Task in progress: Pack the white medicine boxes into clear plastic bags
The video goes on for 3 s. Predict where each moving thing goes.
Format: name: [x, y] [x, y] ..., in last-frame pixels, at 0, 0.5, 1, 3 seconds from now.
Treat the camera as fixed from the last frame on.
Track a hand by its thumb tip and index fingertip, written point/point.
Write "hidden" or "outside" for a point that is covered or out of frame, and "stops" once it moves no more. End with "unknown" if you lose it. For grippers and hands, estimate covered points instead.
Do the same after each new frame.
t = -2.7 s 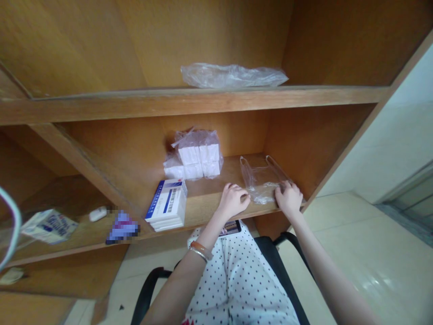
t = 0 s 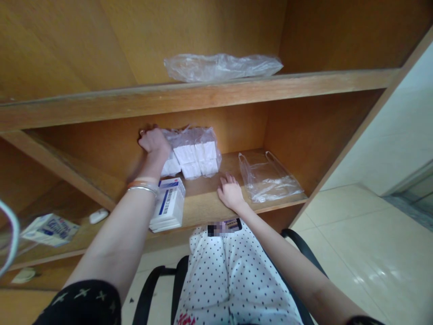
clear plastic bag with handles: [169, 160] [164, 164] [211, 183] [225, 198]
bundle of white and blue medicine boxes: [170, 165] [165, 176] [209, 198] [225, 187]
left hand: [158, 132]/[157, 137] [148, 127]/[150, 134] [201, 150]/[204, 158] [214, 184]/[217, 181]
right hand: [221, 187]/[222, 179] [220, 186]/[222, 182] [229, 176]/[224, 179] [233, 167]/[231, 173]

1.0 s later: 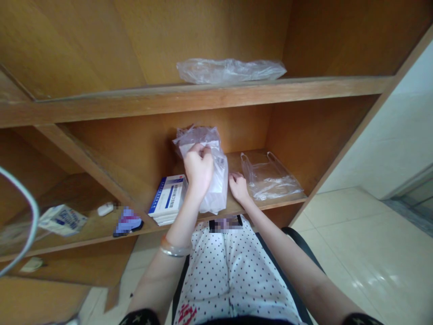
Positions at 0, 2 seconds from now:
clear plastic bag with handles: [215, 179] [227, 195]
bundle of white and blue medicine boxes: [214, 191] [227, 185]
left hand: [206, 148]/[209, 155] [216, 182]/[219, 179]
right hand: [231, 174]/[226, 177] [235, 166]/[234, 172]

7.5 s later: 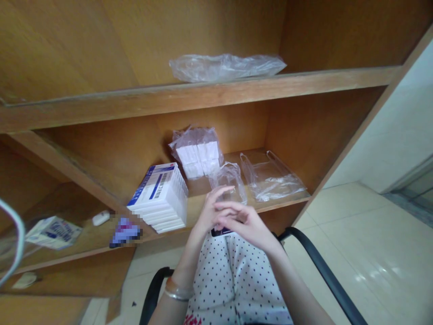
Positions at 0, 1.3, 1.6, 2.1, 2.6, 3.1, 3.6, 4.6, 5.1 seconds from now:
clear plastic bag with handles: [229, 180] [220, 193] [224, 193] [239, 189] [252, 187] [218, 193] [217, 195] [255, 186] [246, 195]
left hand: [233, 206]/[234, 190] [212, 188]/[215, 186] [218, 188]/[222, 186] [200, 184]/[201, 189] [201, 181]/[215, 178] [227, 196]/[227, 195] [220, 193]/[220, 187] [212, 191]/[211, 193] [227, 216]/[218, 214]
right hand: [219, 224]/[214, 208] [244, 195]/[241, 192] [240, 195]/[238, 194] [274, 168]/[274, 168] [272, 168]/[273, 172] [255, 184]/[253, 180] [248, 189]/[242, 185] [299, 174]/[300, 159] [261, 226]/[267, 208]

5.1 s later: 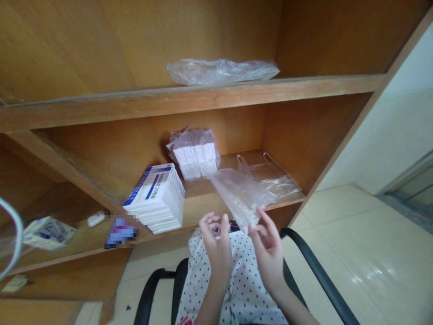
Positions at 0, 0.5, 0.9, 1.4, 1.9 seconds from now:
clear plastic bag with handles: [242, 196] [233, 198] [233, 196] [258, 176] [266, 178]
left hand: [222, 216]/[214, 214] [226, 219]/[216, 211] [224, 217]/[207, 199] [246, 201]/[242, 183] [257, 197]/[252, 184]
right hand: [256, 226]/[262, 208] [268, 208]/[271, 201] [263, 194]/[259, 189] [294, 187]/[288, 182] [294, 188]/[293, 181]

